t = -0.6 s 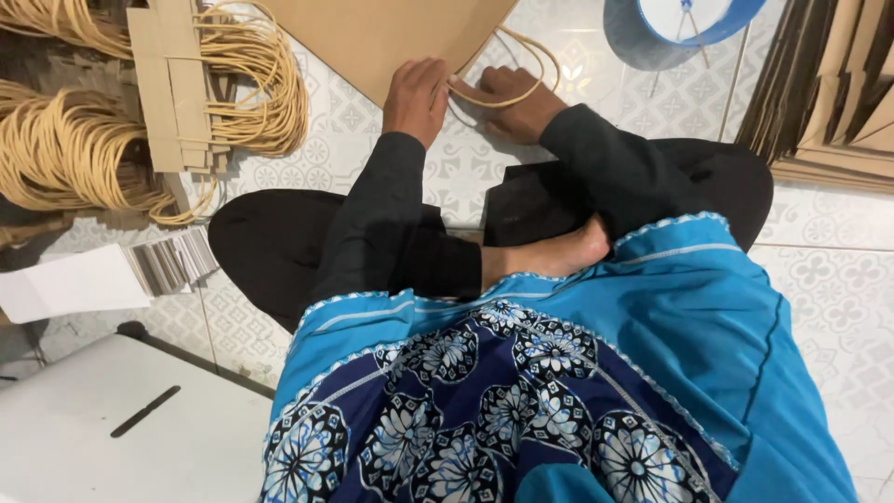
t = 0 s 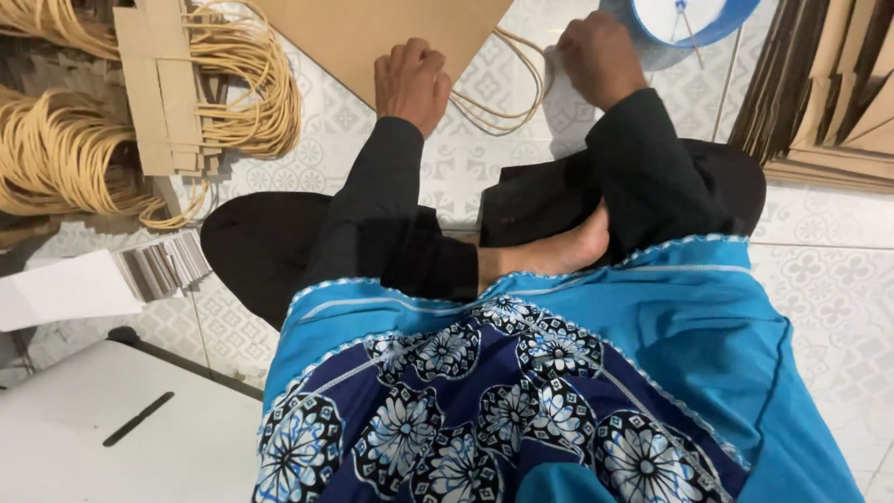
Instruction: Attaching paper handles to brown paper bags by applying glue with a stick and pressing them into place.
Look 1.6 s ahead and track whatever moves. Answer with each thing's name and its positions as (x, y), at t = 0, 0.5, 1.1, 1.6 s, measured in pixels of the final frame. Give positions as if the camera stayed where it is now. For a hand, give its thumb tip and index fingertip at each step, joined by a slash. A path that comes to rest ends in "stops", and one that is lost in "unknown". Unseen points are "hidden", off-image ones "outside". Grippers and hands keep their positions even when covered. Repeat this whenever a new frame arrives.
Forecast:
twisted paper handle loop: (522, 101) (537, 86) (527, 100) (519, 101)
left hand: (443, 77)/(442, 64) (477, 35)/outside (480, 39)/outside (486, 37)/outside
right hand: (562, 52)/(562, 49) (542, 159)/(518, 108) (510, 170)/(488, 139) (529, 70)/(531, 45)

